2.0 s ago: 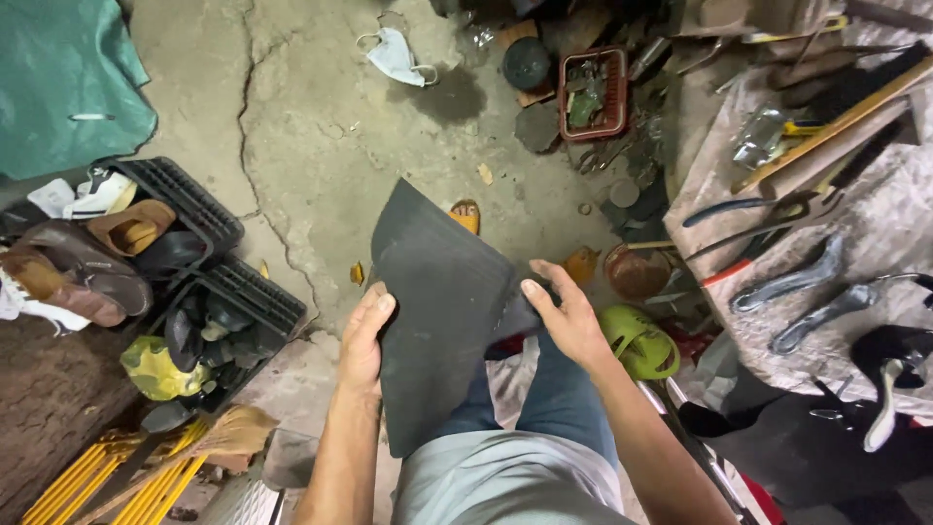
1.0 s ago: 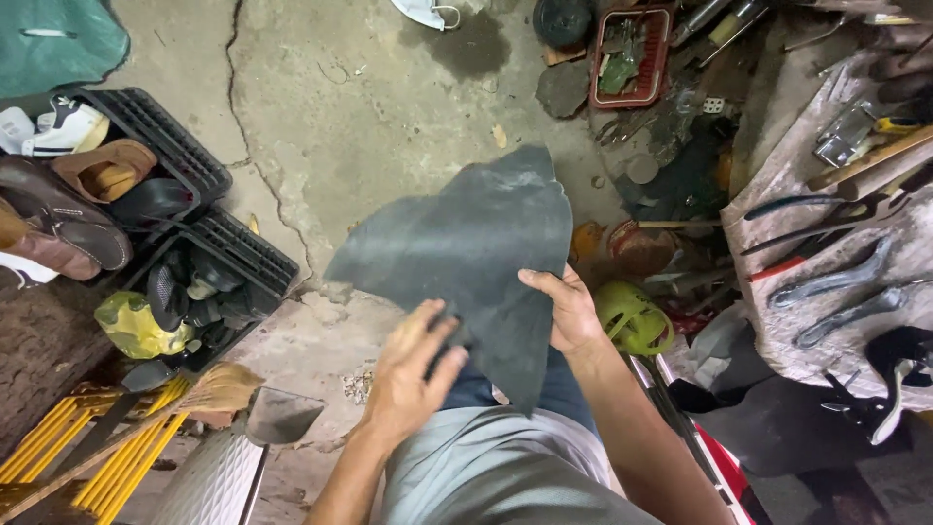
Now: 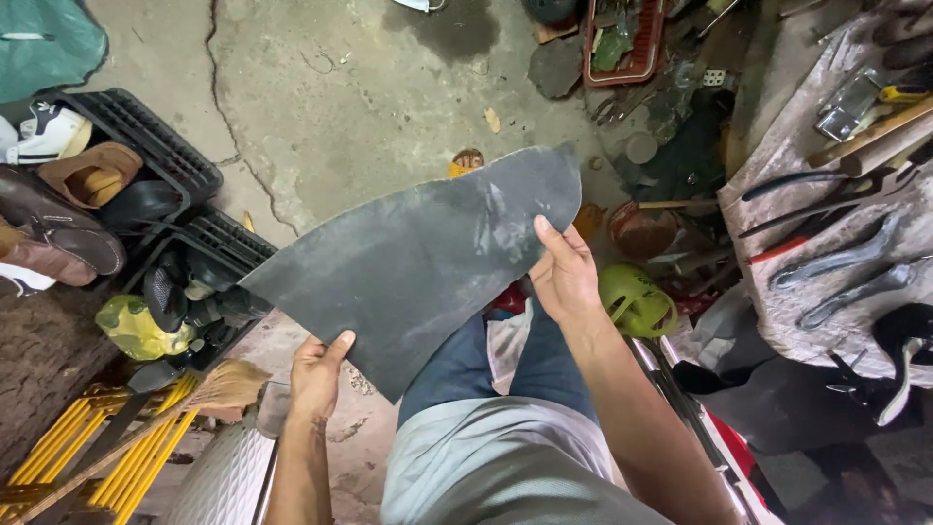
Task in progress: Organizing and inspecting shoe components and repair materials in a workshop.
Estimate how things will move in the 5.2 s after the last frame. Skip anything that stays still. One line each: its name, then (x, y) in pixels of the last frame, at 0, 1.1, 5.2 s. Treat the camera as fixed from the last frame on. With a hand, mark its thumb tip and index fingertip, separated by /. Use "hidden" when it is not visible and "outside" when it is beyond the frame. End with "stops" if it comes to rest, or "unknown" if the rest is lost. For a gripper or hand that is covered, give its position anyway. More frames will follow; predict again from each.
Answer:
black rubber sheet: (415, 262) (422, 265) (624, 311)
left hand: (351, 331)/(349, 319) (338, 317)/(339, 306) unknown
right hand: (539, 218)/(537, 204) (596, 215)/(594, 218) (626, 336)/(620, 289)

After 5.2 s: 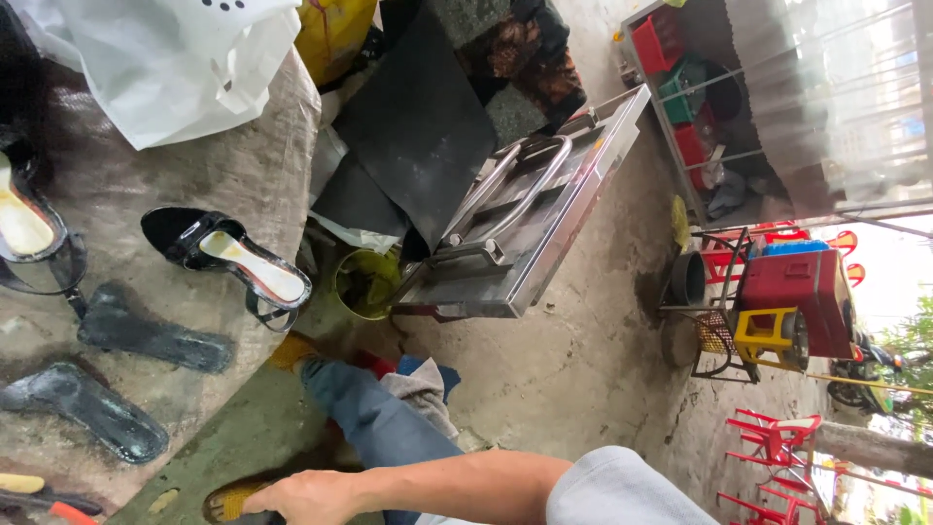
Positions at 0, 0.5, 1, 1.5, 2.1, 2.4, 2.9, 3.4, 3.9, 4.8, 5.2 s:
black rubber sheet: (257, 519) outside outside outside outside outside outside outside outside outside outside
right hand: outside/(241, 509) outside outside/(253, 515) outside outside outside outside outside outside outside outside

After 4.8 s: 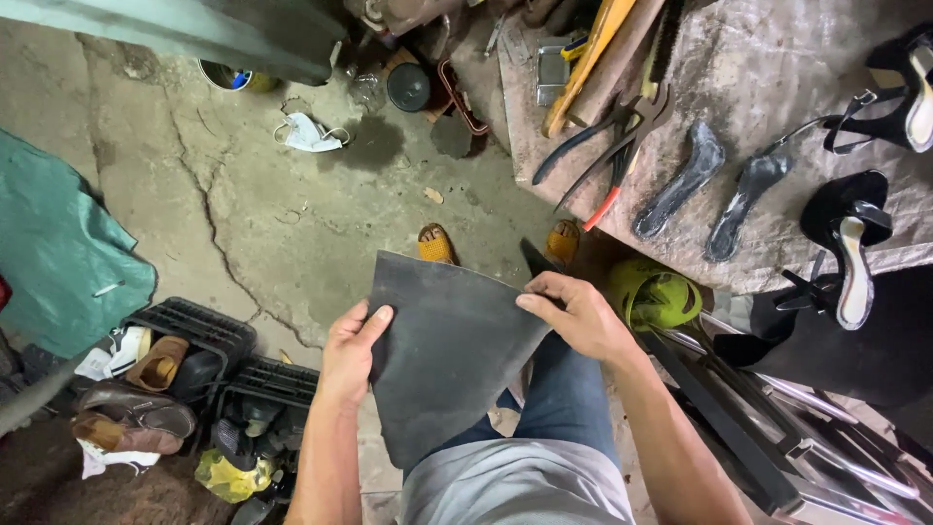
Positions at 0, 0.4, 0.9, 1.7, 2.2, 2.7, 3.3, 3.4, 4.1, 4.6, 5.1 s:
black rubber sheet: (445, 350) (464, 357) (454, 351) (444, 287) (475, 309) (436, 323) (397, 332) (370, 328) (401, 302) (432, 291) (389, 307)
glossy black square-toe heeled sandal: hidden hidden hidden hidden hidden hidden hidden hidden outside outside (433, 208)
left hand: (392, 309)/(396, 305) (385, 306)/(391, 309) (385, 302)/(390, 307) (507, 379)/(504, 351) (456, 326)/(425, 284) (373, 333)/(405, 329) (348, 318)/(371, 310) (328, 305)/(342, 306) (350, 298)/(339, 344) (368, 301)/(352, 347) (338, 321)/(352, 315)
right hand: (524, 300)/(522, 301) (523, 287)/(522, 295) (529, 296)/(525, 295) (514, 288)/(501, 283) (439, 389)/(435, 327) (429, 376)/(419, 340) (456, 341)/(457, 334) (510, 292)/(496, 303) outside outside (462, 279)/(461, 196)

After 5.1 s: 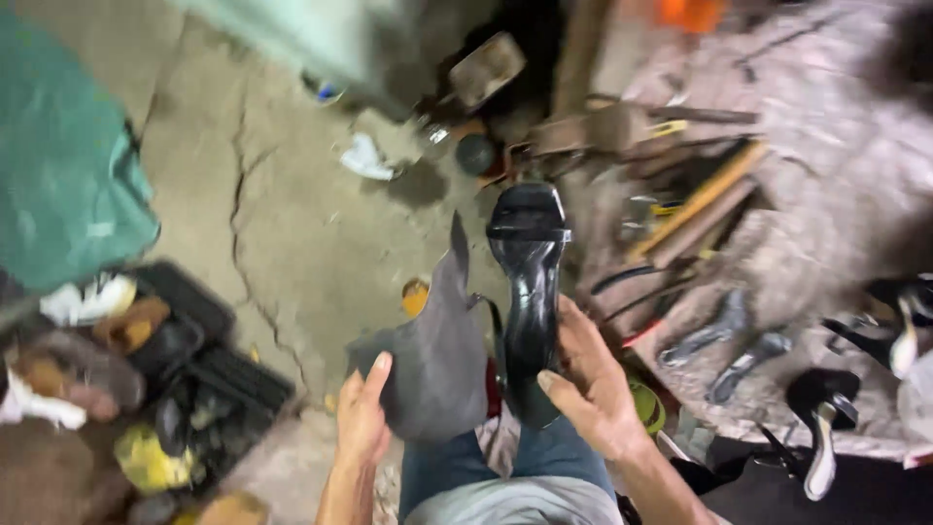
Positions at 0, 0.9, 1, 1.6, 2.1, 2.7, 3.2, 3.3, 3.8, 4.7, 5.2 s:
black rubber sheet: (430, 357) (332, 383) (332, 385) (354, 368) (368, 359) (345, 298) (340, 294) (351, 297) (427, 324) (464, 343) (417, 353)
glossy black square-toe heeled sandal: (528, 299) (372, 352) (370, 355) (394, 358) (409, 349) (444, 329) (471, 327) (488, 311) (879, 141) (875, 50) (875, 50)
left hand: (383, 357)/(391, 352) (304, 362)/(324, 362) (306, 361)/(325, 361) (339, 353)/(350, 350) (352, 345)/(360, 332) (351, 350)/(349, 325) (349, 362)/(353, 326) (349, 371)/(355, 329) (394, 392)/(407, 353) (437, 380)/(439, 356) (364, 399)/(359, 402)
right hand: (543, 371)/(557, 298) (391, 407)/(382, 345) (388, 410)/(380, 348) (415, 414)/(406, 351) (431, 406)/(425, 342) (464, 396)/(451, 329) (495, 397)/(477, 327) (518, 391)/(500, 318) (928, 158)/(890, 133) (788, 249)/(744, 256) (478, 354)/(473, 348)

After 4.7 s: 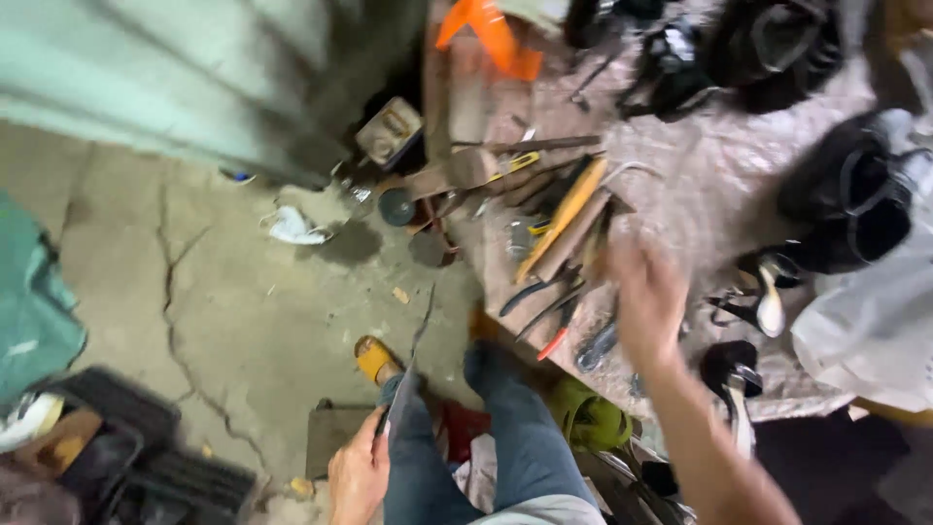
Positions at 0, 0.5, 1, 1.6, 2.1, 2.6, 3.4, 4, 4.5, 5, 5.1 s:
black rubber sheet: (404, 391) (352, 411) (312, 442) (295, 425) (310, 430) (337, 443) (255, 450) (319, 442) (326, 420) stops
left hand: (381, 434)/(381, 409) (302, 470)/(298, 475) (274, 515)/(232, 514) (277, 482)/(286, 463) (284, 469)/(297, 465) (308, 478)/(306, 464) (255, 488)/(263, 474) (295, 487)/(300, 502) (292, 482)/(291, 482) (287, 484)/(287, 476) (285, 486)/(284, 474)
right hand: (628, 247)/(605, 259) (410, 399)/(409, 394) (341, 438)/(346, 413) outside (334, 467)/(345, 439) (341, 459)/(352, 431) (312, 440)/(341, 465) (373, 390)/(406, 383) (393, 363)/(389, 356) (405, 351)/(403, 337) (405, 352)/(401, 344)

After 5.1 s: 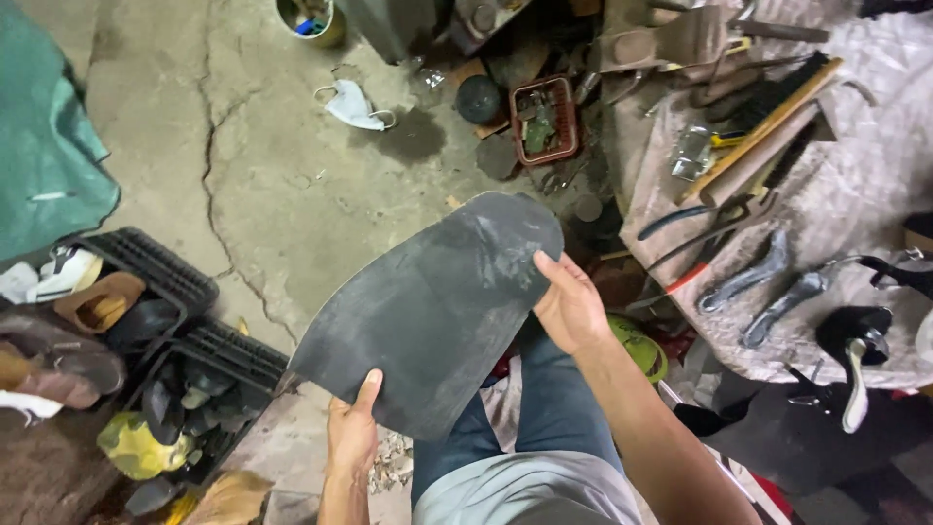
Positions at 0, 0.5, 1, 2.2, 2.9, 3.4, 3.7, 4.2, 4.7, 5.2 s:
black rubber sheet: (426, 318) (429, 323) (410, 331) (435, 332) (424, 349) (409, 350) (408, 354) (410, 354) (416, 361) (434, 309)
left hand: (374, 374)/(365, 362) (373, 371)/(376, 364) (369, 378)/(373, 369) (405, 374)/(403, 351) (384, 372)/(391, 361) (383, 373)/(375, 363) (383, 376)/(376, 365) (386, 373)/(380, 366) (396, 382)/(392, 374) (377, 358)/(388, 339)
right hand: (537, 257)/(530, 248) (545, 250)/(531, 226) (506, 270)/(512, 271) (478, 293)/(479, 286) (481, 279)/(481, 278) (499, 277)/(512, 268) (506, 283)/(521, 269) (503, 279)/(509, 277) (470, 321)/(465, 282) (502, 290)/(502, 276)

